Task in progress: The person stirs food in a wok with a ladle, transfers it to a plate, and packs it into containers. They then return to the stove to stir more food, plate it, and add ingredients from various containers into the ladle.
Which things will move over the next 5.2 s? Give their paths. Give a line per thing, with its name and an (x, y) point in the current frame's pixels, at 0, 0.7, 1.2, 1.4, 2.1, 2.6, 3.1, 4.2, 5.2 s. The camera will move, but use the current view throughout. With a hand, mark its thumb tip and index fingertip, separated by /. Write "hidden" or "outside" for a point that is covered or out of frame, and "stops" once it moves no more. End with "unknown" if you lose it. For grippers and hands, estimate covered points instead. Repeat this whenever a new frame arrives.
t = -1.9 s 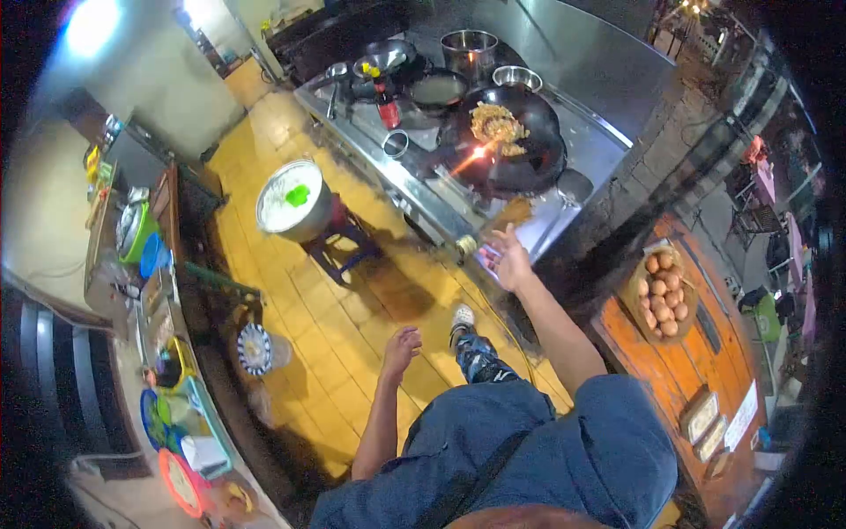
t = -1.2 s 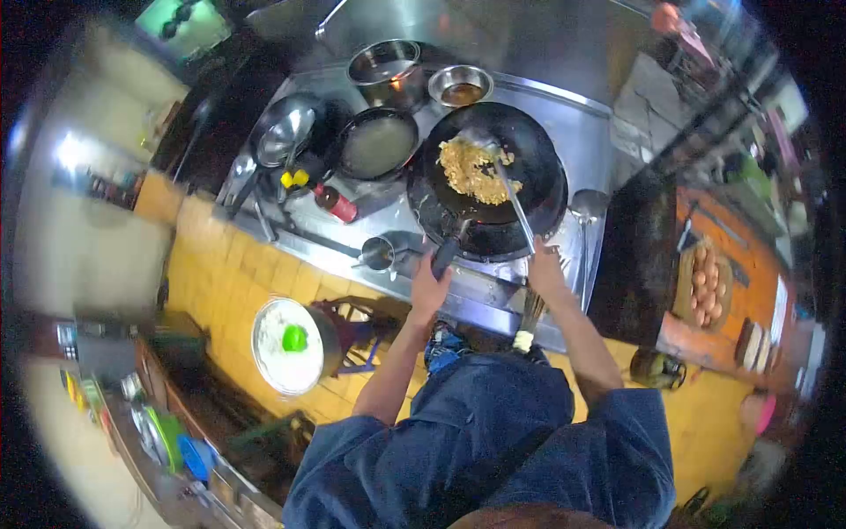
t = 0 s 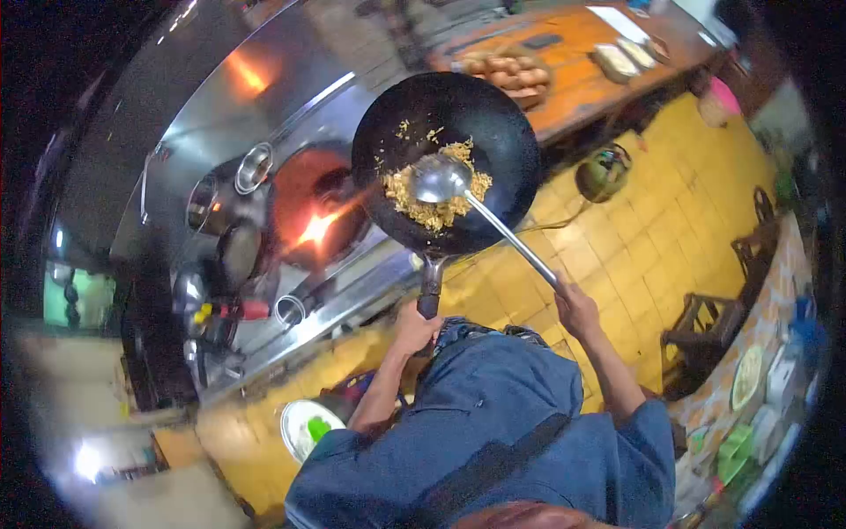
black wok: (446, 164) (707, 194) (732, 195) (724, 142) outside outside outside outside outside
long steel ladle: (486, 216) (722, 261) (719, 246) (736, 193) (687, 39) (655, 50) (664, 37) stops
portion of golden fried rice: (436, 188) (674, 208) (707, 204) (710, 152) (573, 8) (537, 11) (580, 11) (610, 11) (636, 18)
left hand: (439, 319)/(434, 317) (633, 258)/(627, 252) (678, 244)/(675, 241) (691, 215)/(687, 211) (628, 72)/(624, 70) (610, 74)/(604, 70) (645, 71)/(640, 69) (660, 56)/(655, 53) (658, 54)/(651, 49)
right hand: (556, 296)/(556, 272) (694, 335)/(706, 328) (722, 287)/(714, 280) (748, 243)/(740, 234) (687, 58)/(688, 58) (657, 90)/(662, 82) (700, 91)/(694, 75) (703, 76)/(695, 65) (707, 79)/(699, 66)

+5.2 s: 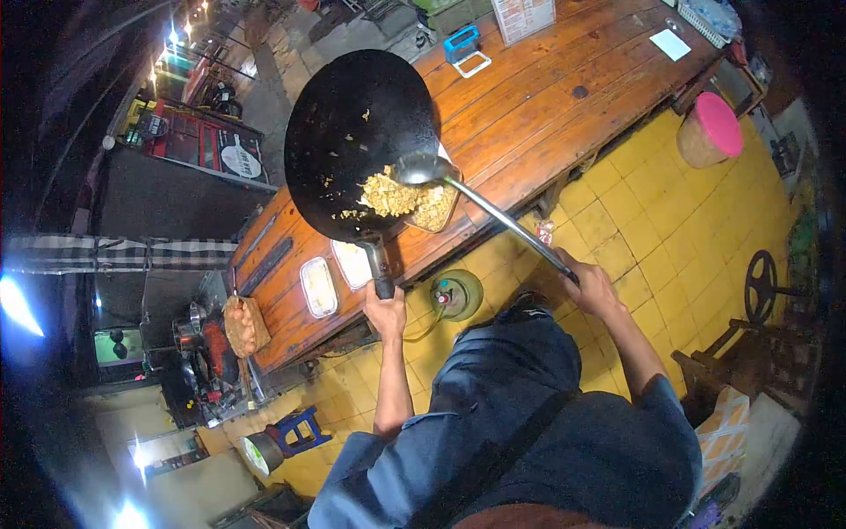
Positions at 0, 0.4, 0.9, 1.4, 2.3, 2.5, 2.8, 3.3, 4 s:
black wok: (362, 145) (368, 142) (355, 141) (348, 148) (328, 155) (329, 158) (340, 153) stops
long steel ladle: (478, 202) (482, 205) (473, 206) (407, 158) (453, 214) (423, 176) (428, 206) (407, 184) (482, 198)
portion of golden fried rice: (394, 194) (412, 199) (430, 199) stops
right hand: (563, 279)/(559, 246) (563, 279)/(558, 247) (564, 277)/(556, 249) (471, 261)/(469, 233) (548, 255)/(532, 235) (509, 251)/(500, 223) (528, 251)/(518, 229) (503, 244)/(492, 219) (568, 270)/(557, 246)

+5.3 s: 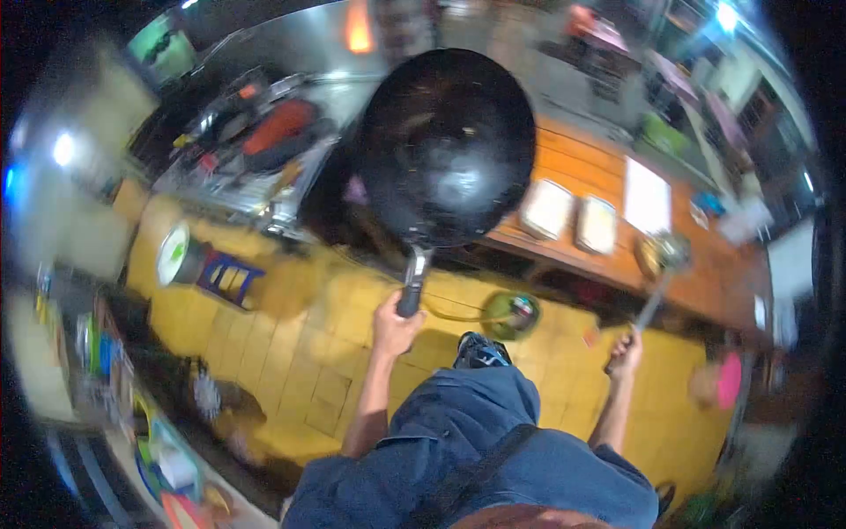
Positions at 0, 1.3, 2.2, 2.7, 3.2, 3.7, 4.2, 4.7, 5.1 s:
black wok: (444, 148) (254, 136) hidden hidden hidden hidden hidden hidden (275, 127)
long steel ladle: (657, 291) (256, 156) hidden hidden hidden hidden hidden hidden hidden
clear plastic lid: hidden hidden hidden hidden hidden hidden hidden outside (594, 424)
left hand: (426, 312)/(417, 303) (234, 199)/(234, 199) (302, 243)/(306, 246) (392, 327)/(386, 327) (509, 448)/(509, 445) (481, 442)/(478, 438) (514, 503)/(511, 498) outside (571, 423)/(572, 420)
right hand: (635, 327)/(632, 330) (253, 185)/(255, 192) outside unknown

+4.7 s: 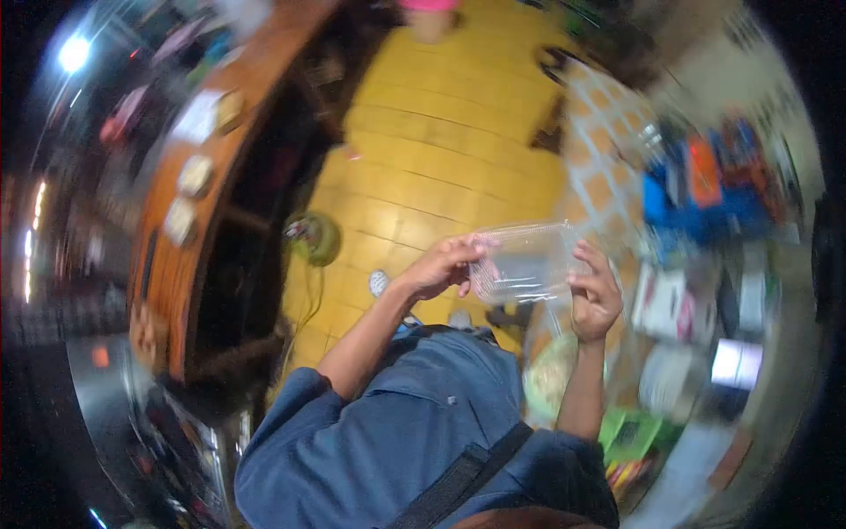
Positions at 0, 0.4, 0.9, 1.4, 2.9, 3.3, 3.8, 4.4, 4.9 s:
clear plastic lid: (526, 262) (285, 208) (238, 144) (222, 115) (224, 111) (223, 110) (226, 115) (231, 114) (225, 111)
left hand: (476, 244)/(494, 249) (270, 240)/(274, 236) (229, 170)/(229, 175) (211, 134)/(213, 140) (218, 129)/(213, 131) (209, 102)/(213, 100) (219, 102)/(222, 104) (215, 104)/(218, 99) (233, 98)/(214, 97)
right hand: (569, 279)/(570, 271) (311, 218)/(322, 196) (257, 143)/(260, 130) (234, 115)/(233, 100) (234, 106)/(236, 90) (233, 88)/(232, 87) (235, 90)/(233, 93) (245, 94)/(243, 96) (242, 92)/(241, 94)

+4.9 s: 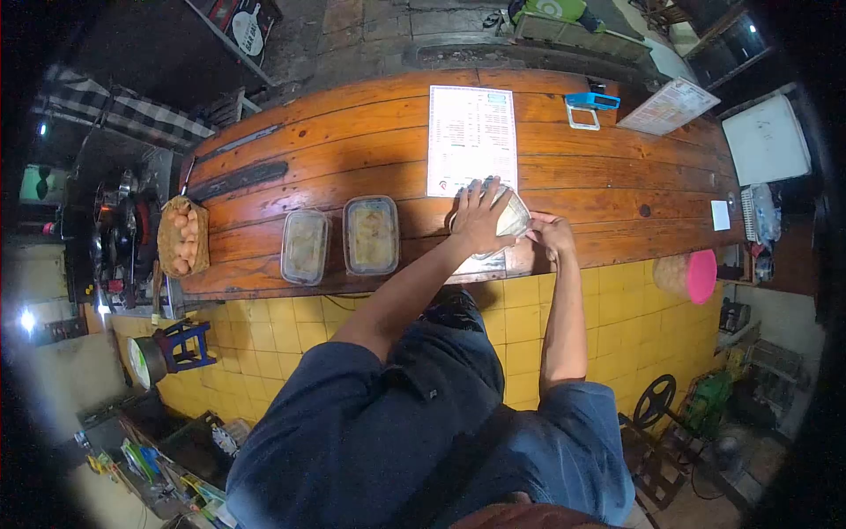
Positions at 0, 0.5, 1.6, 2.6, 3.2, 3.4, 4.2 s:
light green plate: hidden hidden hidden outside outside outside (227, 502)
left hand: (513, 240)/(509, 190) (524, 239)/(525, 202) (429, 325)/(431, 306) (364, 521)/(362, 519) (371, 515)/(374, 519) outside (244, 522)/(238, 512)
right hand: (530, 222)/(526, 217) (531, 222)/(531, 218) (512, 248)/(521, 235) (254, 409)/(258, 408) (245, 487)/(245, 487) (261, 507)/(262, 507) (198, 480)/(207, 480)

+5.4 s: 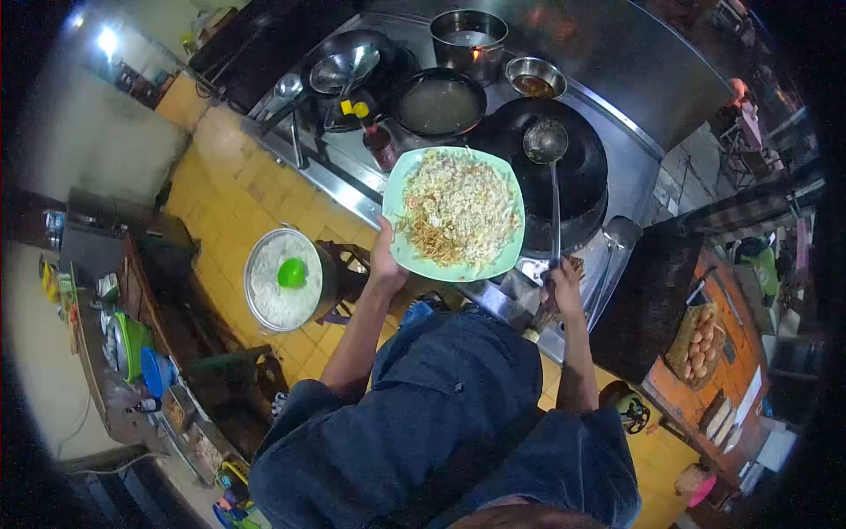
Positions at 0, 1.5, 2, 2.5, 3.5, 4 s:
long steel ladle: (554, 196) (523, 257) (538, 264) (513, 264) (537, 274) (534, 285)
light green plate: (453, 214) (455, 211) (457, 213) (454, 209) (452, 197) (446, 191)
left hand: (378, 216)/(411, 206) (399, 186)/(429, 191) (401, 187)/(427, 193) (399, 183)/(428, 188) (389, 180)/(418, 183) (387, 181)/(414, 182)
right hand: (552, 273)/(548, 261) (557, 370)/(566, 346) (554, 381)/(568, 361) (540, 381)/(553, 358) (568, 396)/(583, 373) (579, 402)/(590, 380)

